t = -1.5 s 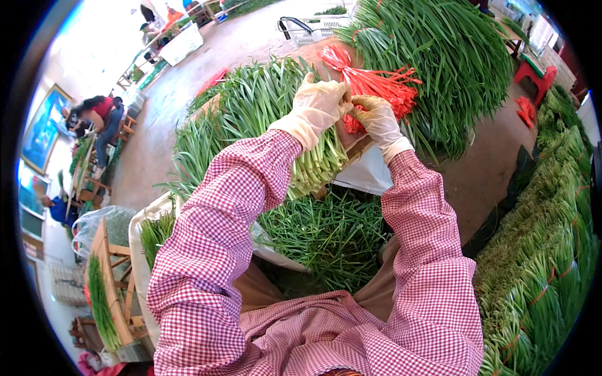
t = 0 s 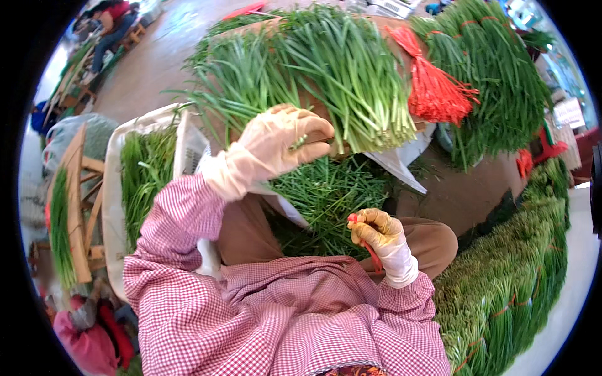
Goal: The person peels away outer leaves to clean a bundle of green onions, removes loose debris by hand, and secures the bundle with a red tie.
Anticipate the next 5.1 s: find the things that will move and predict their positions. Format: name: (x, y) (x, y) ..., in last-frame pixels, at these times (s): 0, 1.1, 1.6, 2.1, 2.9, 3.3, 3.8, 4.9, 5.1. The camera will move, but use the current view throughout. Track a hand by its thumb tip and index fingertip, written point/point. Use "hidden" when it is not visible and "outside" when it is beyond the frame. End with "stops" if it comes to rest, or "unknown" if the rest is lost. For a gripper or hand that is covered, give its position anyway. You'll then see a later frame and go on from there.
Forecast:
bundle of green onions: (348, 80) (350, 78) (345, 99) (341, 113) (346, 116) stops
red tie: (370, 250) (376, 213) (354, 217) (362, 196) (387, 206) (377, 276) (377, 272) (382, 179) (381, 160)
left hand: (327, 154)/(325, 134) (330, 63)/(320, 73) (335, 90)/(333, 85) (306, 76)/(310, 86) (291, 174)/(297, 170) (323, 177)/(322, 165) (320, 190)/(323, 172) (276, 152)/(284, 151) (274, 144)/(284, 142)
right hand: (358, 229)/(354, 222) (398, 82)/(399, 89) (374, 114)/(376, 116) (401, 120)/(395, 124) (371, 165)/(372, 164) (354, 170)/(348, 162) (350, 178)/(355, 172) (378, 170)/(377, 165) (384, 159)/(384, 157)

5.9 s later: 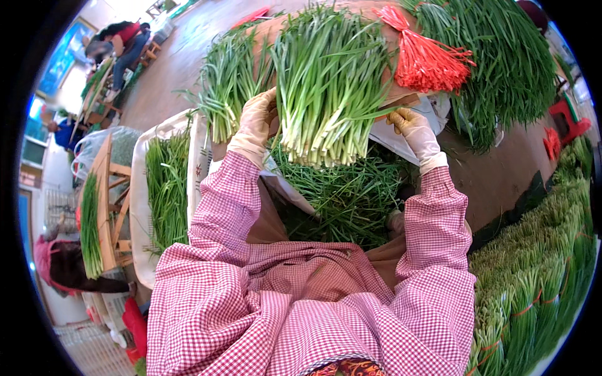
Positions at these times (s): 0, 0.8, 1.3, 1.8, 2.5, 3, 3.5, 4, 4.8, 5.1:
bundle of green onions: (329, 89) (327, 89) (325, 90) (319, 66) (320, 65) (320, 66) (323, 66) (326, 65) (320, 69) (323, 59)
red tie: hidden hidden (361, 109) (330, 105) (330, 110) (333, 112) (331, 107) (327, 105) (326, 95) hidden
left hand: (273, 89)/(278, 88) (292, 79)/(295, 84) (293, 72)/(306, 81) (283, 46)/(287, 56) (277, 61)/(287, 58) (292, 58)/(293, 62) (304, 60)/(303, 56) (316, 101)/(291, 67) (317, 103)/(299, 79) (320, 100)/(304, 74)
right hand: (389, 114)/(388, 121) (361, 101)/(361, 105) (339, 96)/(347, 96) (312, 91)/(324, 86) (307, 91)/(321, 92) (308, 89)/(321, 89) (308, 85)/(318, 85) (302, 82)/(315, 92) (295, 65)/(298, 68) (286, 66)/(289, 70)

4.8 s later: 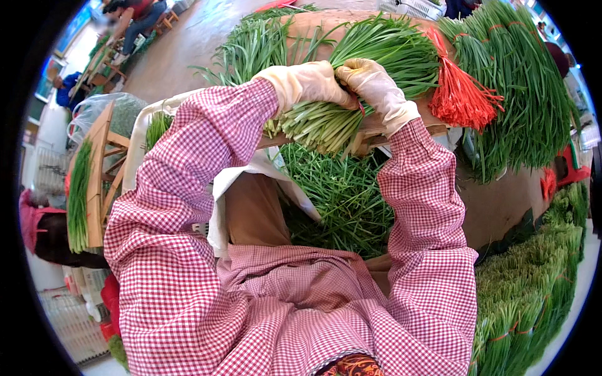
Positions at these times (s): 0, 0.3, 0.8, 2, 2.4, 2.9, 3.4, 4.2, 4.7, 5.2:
bundle of green onions: (362, 80) (367, 70) (370, 74) (370, 70) (368, 67) (356, 79) stops
red tie: (361, 107) hidden hidden (333, 65) (311, 58) (354, 98) (329, 71) stops
left hand: (354, 115)/(336, 84) (355, 112)/(341, 79) (340, 102)/(326, 79) (355, 99)/(337, 80) (355, 108)/(335, 77) (327, 65)/(335, 76) (315, 54)/(322, 61) (320, 72)/(321, 68) (324, 72)/(321, 68) (328, 75)/(325, 68)
right hand: (337, 70)/(337, 72) (329, 69)/(329, 73) (313, 87)/(318, 86) (337, 83)/(342, 81) (315, 69)/(321, 66) (328, 69)/(332, 61) (332, 76)/(331, 72) unknown

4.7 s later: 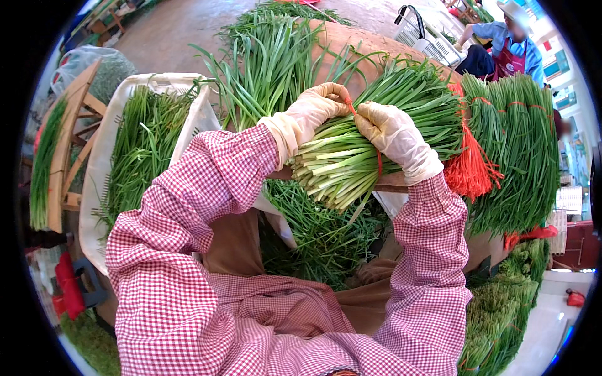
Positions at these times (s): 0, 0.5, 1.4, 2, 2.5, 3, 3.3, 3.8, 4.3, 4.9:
bundle of green onions: (378, 127) (377, 127) (381, 130) (404, 120) (400, 128) (396, 116) (397, 117) (406, 118) (406, 125) (397, 124)
red tie: (353, 111) (353, 110) (355, 109) (385, 102) (376, 118) (364, 107) (367, 109) (368, 115) (375, 126) (373, 122)
single green onion stalk: (359, 209) (360, 210) (358, 207) (370, 182) (369, 195) (352, 170) (349, 171) (352, 170) (353, 181) (356, 181)
left hand: (351, 106)/(348, 100) (353, 110)/(351, 100) (352, 110)/(355, 105) (386, 82)/(389, 79) (374, 103)/(378, 99) (365, 77)/(367, 74) (374, 87)/(377, 83) (368, 117)/(370, 72) (375, 151)/(372, 96) (384, 149)/(363, 91)
right hand: (357, 119)/(358, 117) (356, 117)/(356, 115) (355, 115)/(358, 108) (386, 96)/(386, 88) (386, 115)/(379, 104) (377, 110)/(370, 94) (377, 102)/(379, 89) (377, 102)/(380, 96) (385, 112)/(385, 106) (388, 125)/(389, 120)

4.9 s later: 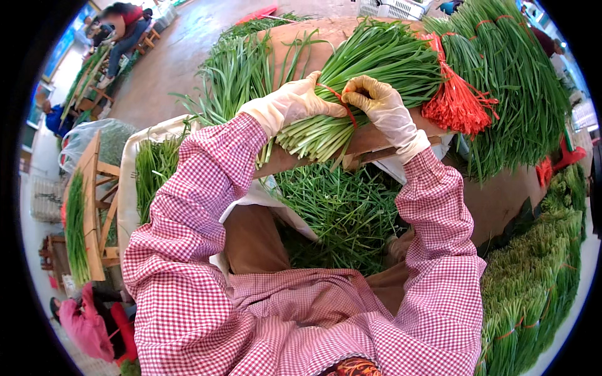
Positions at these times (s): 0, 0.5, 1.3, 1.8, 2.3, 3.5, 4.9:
bundle of green onions: (357, 89) (352, 87) (366, 111) (366, 117) (356, 115) (364, 109) (367, 152)
red tie: (340, 98) (350, 102) (350, 102) (350, 102) (350, 102) (350, 102) (383, 220)
single green onion stalk: (340, 157) (339, 153) (371, 161) (389, 188) hidden hidden hidden
left hand: (347, 116)/(318, 74) (347, 109)/(321, 74) (336, 121)/(325, 107) (330, 128)/(323, 114) (341, 125)/(331, 114) (334, 134)/(339, 122) (352, 227)/(354, 192)
right hand: (345, 94)/(345, 89) (380, 100)/(379, 96) (378, 174)/(371, 168) (402, 236)/(395, 242) (417, 250)/(422, 239) (416, 189)/(405, 182) (359, 220)/(369, 195)

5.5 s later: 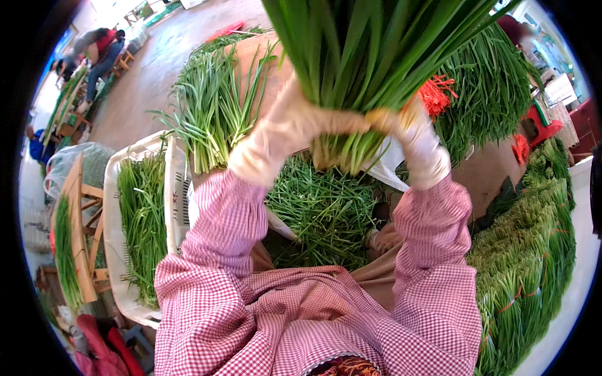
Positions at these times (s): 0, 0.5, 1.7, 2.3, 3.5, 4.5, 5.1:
bundle of green onions: (353, 66) (357, 69) (345, 57) (363, 60) (378, 55) (363, 52) (367, 46)
red tie: (374, 118) (375, 99) (347, 91) (364, 93) (376, 98) (371, 100) (357, 103)
left hand: (370, 138)/(360, 64) (349, 102)/(337, 71) (346, 114)/(326, 66) (362, 120)/(350, 73) (358, 119)/(364, 91) (367, 100)/(358, 68) (366, 86)/(353, 48)
right hand: (369, 121)/(375, 72) (351, 102)/(366, 75) (337, 97)/(351, 74) (352, 103)/(368, 69) (355, 101)/(375, 72) (362, 83)/(379, 61) (371, 85)/(383, 61)

